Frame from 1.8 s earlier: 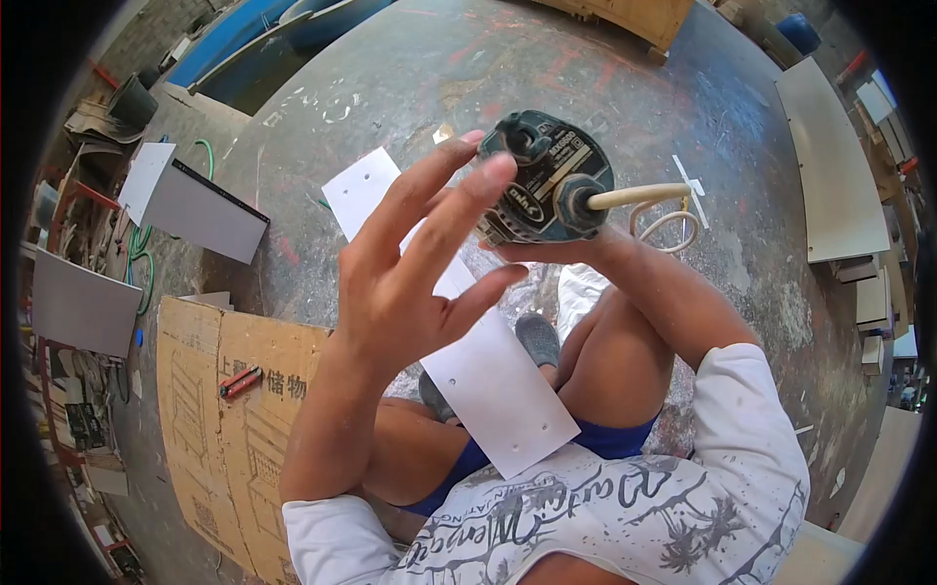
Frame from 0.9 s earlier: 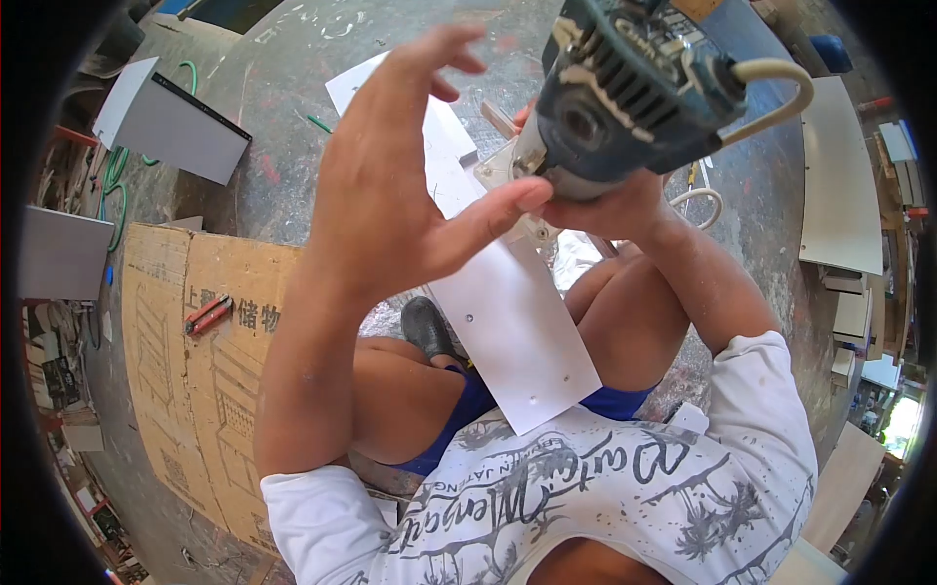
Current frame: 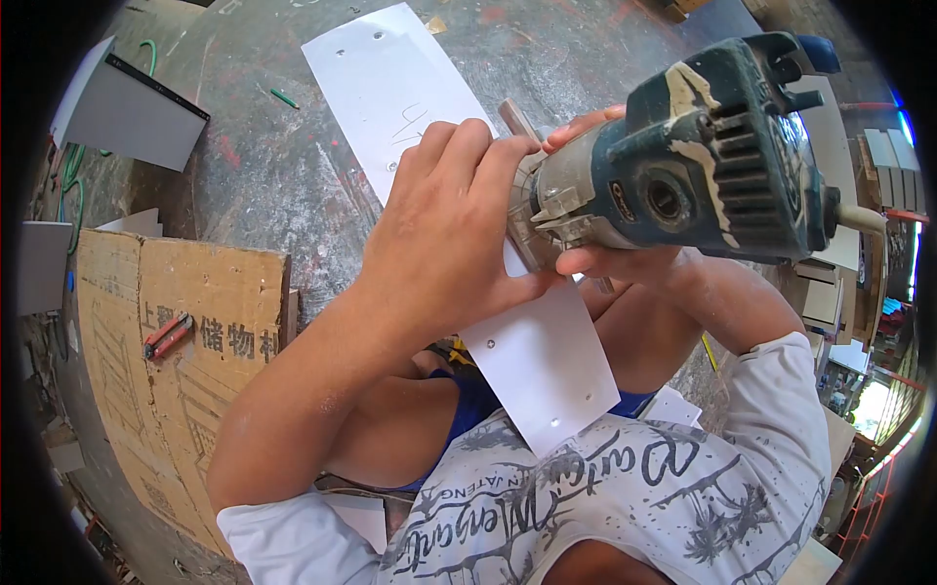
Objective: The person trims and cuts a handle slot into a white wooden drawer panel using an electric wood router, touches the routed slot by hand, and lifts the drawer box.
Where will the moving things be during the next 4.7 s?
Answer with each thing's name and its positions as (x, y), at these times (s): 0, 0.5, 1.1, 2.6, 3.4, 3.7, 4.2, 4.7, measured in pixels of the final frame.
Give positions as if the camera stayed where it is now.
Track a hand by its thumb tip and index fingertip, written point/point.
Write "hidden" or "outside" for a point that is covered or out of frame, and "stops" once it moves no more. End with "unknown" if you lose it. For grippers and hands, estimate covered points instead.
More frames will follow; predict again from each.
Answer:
teal electric wood router: (659, 183) (661, 171) (661, 174) (635, 206) (582, 206) (590, 197) (587, 213) (577, 204)
white wooden drawer box: (471, 227) (474, 231) (473, 228) (457, 230) (430, 205) (437, 199) (446, 199) (454, 204)
left hand: (533, 268)/(525, 145) (530, 257)/(513, 158) (515, 266)/(517, 162) (508, 272)/(491, 167) (501, 285)/(458, 188) (513, 278)/(462, 191) (504, 280)/(458, 195) (494, 256)/(458, 191)
right hand: (566, 283)/(588, 111) (641, 302)/(613, 100) (618, 264)/(608, 111) (570, 295)/(564, 135) (584, 337)/(553, 133) (576, 323)/(574, 122) (596, 335)/(571, 132) (582, 333)/(558, 123)

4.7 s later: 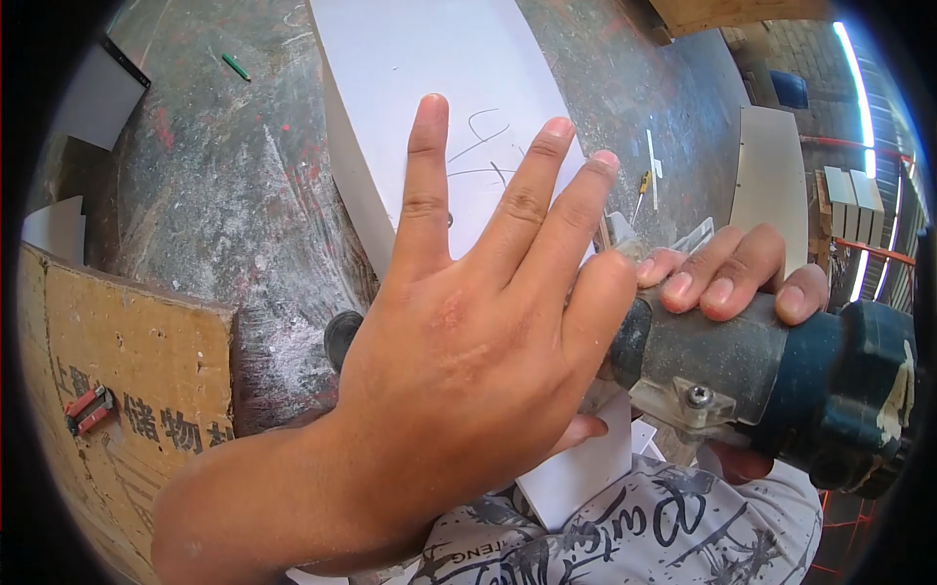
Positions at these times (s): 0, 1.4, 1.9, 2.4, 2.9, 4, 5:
teal electric wood router: (769, 377) (764, 386) (765, 390) (764, 391) (764, 393) (764, 387) (772, 399)
left hand: (560, 352)/(544, 270) (544, 329)/(521, 258) (546, 333)/(508, 254) (558, 343)/(521, 270) (571, 360)/(526, 286) (562, 341)/(527, 275) (583, 418)/(569, 301)
right hand: (715, 486)/(815, 303) (712, 489)/(800, 319) (709, 499)/(794, 324) (708, 504)/(791, 327) (707, 496)/(797, 332) (712, 490)/(797, 330) (723, 493)/(795, 333)

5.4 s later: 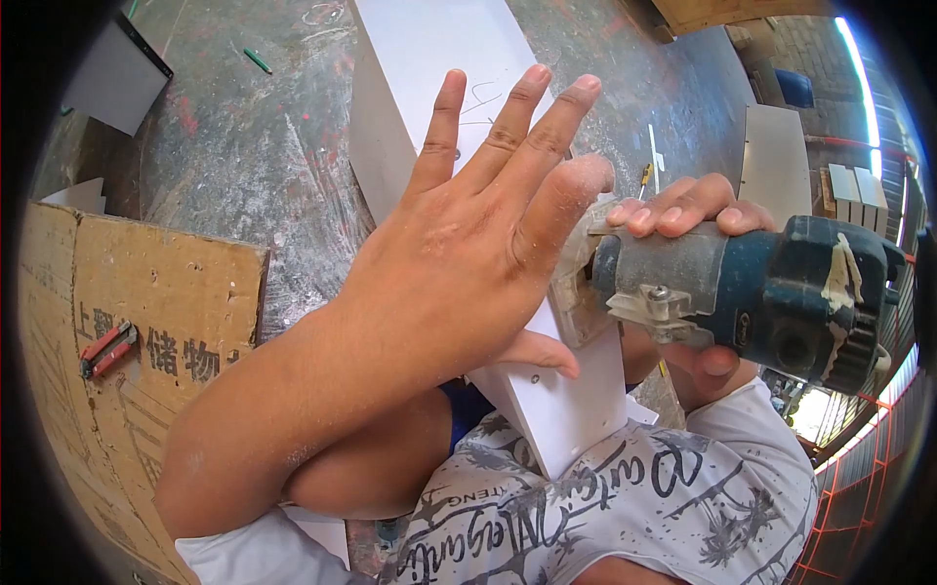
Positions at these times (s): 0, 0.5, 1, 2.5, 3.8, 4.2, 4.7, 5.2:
teal electric wood router: (732, 290) (731, 285) (725, 273) (737, 260) hidden (723, 214) (715, 192) (710, 180)
left hand: (562, 371)/(595, 180) (557, 300)/(583, 201) (549, 284)/(588, 186) (546, 315)/(531, 240) (527, 311)/(540, 194) (523, 312)/(529, 184) (518, 309)/(542, 150) (513, 323)/(460, 272)
right hand: (708, 400)/(730, 213) (712, 383)/(723, 203) (709, 368)/(720, 191) (701, 358)/(714, 175) unknown

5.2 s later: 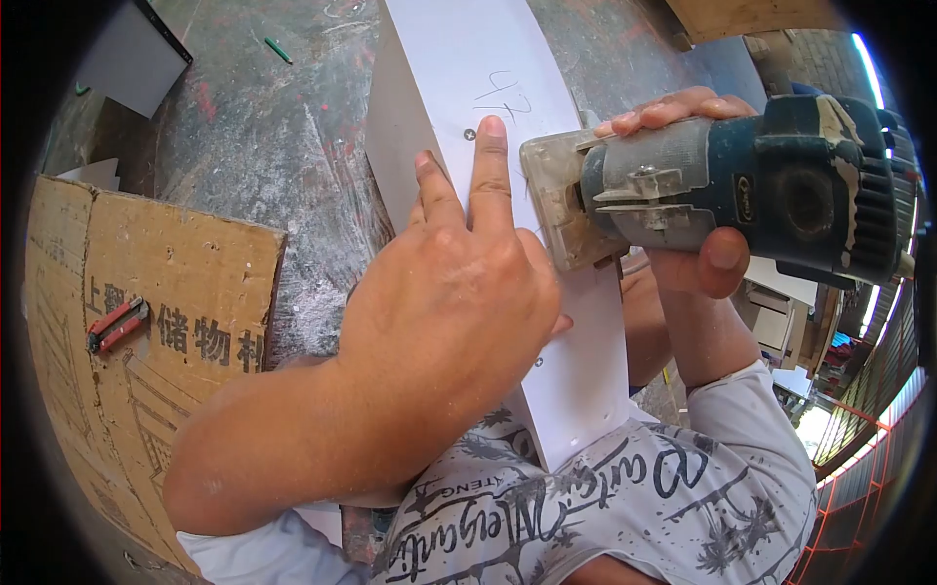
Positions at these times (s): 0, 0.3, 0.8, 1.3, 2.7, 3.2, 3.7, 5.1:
teal electric wood router: (720, 183) (719, 179) (716, 154) (711, 142) (708, 135) (712, 143) (746, 134) (719, 99)
white wooden drawer box: (527, 193) (528, 193) (529, 190) (532, 191) (534, 195) (536, 200) (521, 219) (480, 218)
left hand: (526, 315)/(478, 261) (527, 316)/(477, 263) (529, 312)/(478, 258) (515, 305)/(470, 254) (520, 311)/(469, 262) (512, 315)/(465, 266) (530, 320)/(476, 250) (700, 199)/outside
right hand: (724, 263)/(702, 94) (732, 263)/(696, 87) (746, 247)/(695, 75) (744, 215)/(691, 62) (745, 208)/(689, 55) (753, 216)/(690, 56) (733, 197)/(689, 54) (670, 149)/(693, 68)

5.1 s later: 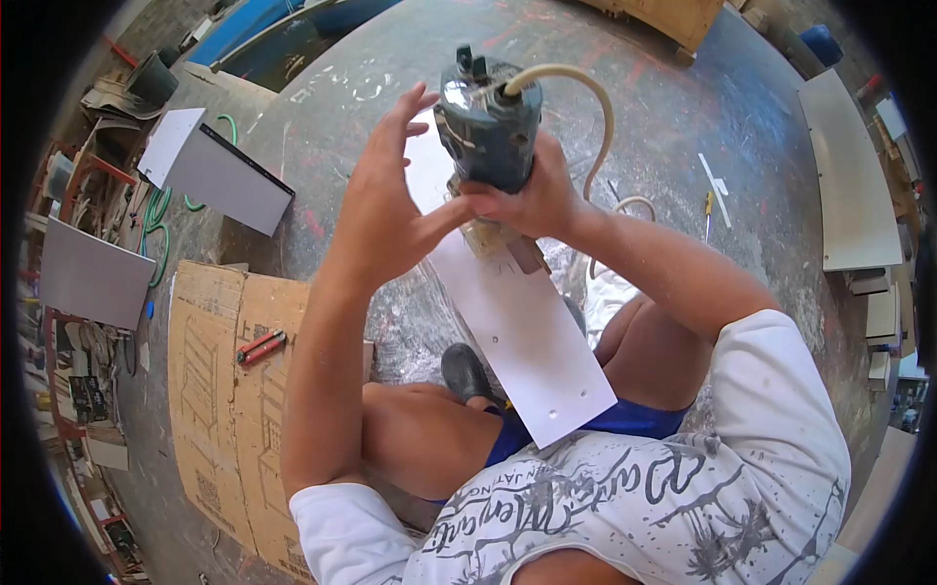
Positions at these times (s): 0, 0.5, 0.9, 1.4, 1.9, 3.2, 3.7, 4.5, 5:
teal electric wood router: (490, 146) (523, 203) (554, 243) (495, 173) (502, 178) (525, 188) (535, 187) (619, 133) (743, 230)
white wooden drawer box: (483, 271) (483, 271) (483, 271) (491, 281) (502, 279) (512, 278) (515, 275) (490, 284) (429, 317)
left hand: (485, 207)/(429, 91) (485, 249)/(464, 210) (482, 251)/(462, 212) (484, 259)/(465, 213) (493, 253)/(465, 218) (501, 275)/(475, 231) (502, 273)/(483, 228) (505, 286)/(444, 184) (446, 306)/(418, 232)
right hand: (464, 194)/(467, 144) (463, 186)/(476, 144) (468, 177)/(474, 148) (462, 193)/(470, 147) (475, 180)/(476, 158) (501, 187)/(502, 149) (506, 186)/(508, 149) (619, 105)/(619, 79) (767, 218)/(755, 209)

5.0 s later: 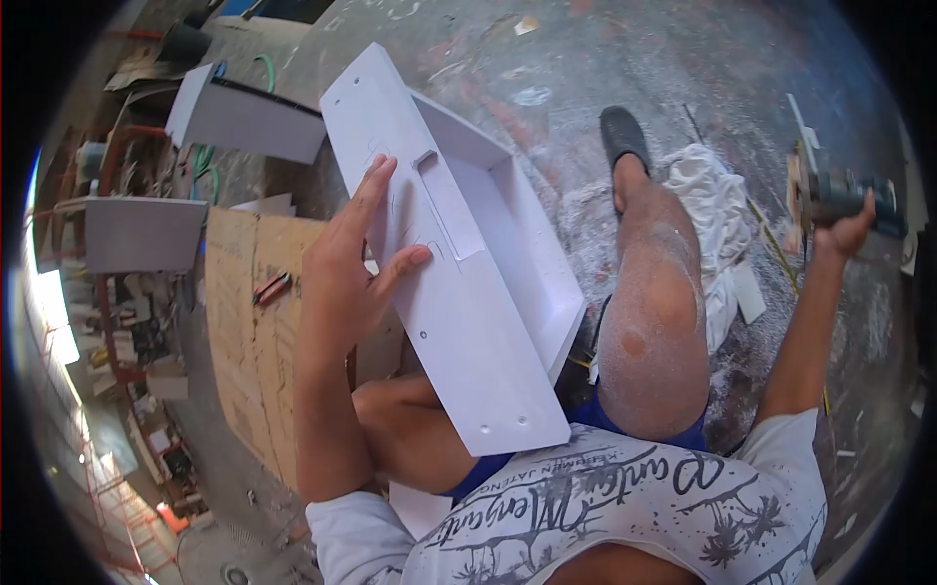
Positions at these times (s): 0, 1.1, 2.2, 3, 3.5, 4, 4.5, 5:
teal electric wood router: (837, 197) (757, 289) (760, 282) (715, 380) stops
white wooden drawer box: (436, 256) (418, 283) (415, 268) (445, 280) (366, 340) (358, 367) (368, 357) (419, 308)
left hand: (428, 253)/(385, 162) (410, 246)/(385, 201) (366, 194)/(332, 185) (356, 179)/(358, 186) (319, 319)/(272, 270) (310, 365)/(262, 308) (271, 288)/(279, 259) (333, 208)/(347, 217)
right hand: (867, 193)/(854, 176) (774, 269)/(762, 270) (766, 270)/(769, 283) (402, 153)/(421, 164) (409, 310)/(376, 241) (416, 348)/(367, 284) (369, 283)/(362, 234) (399, 212)/(411, 197)

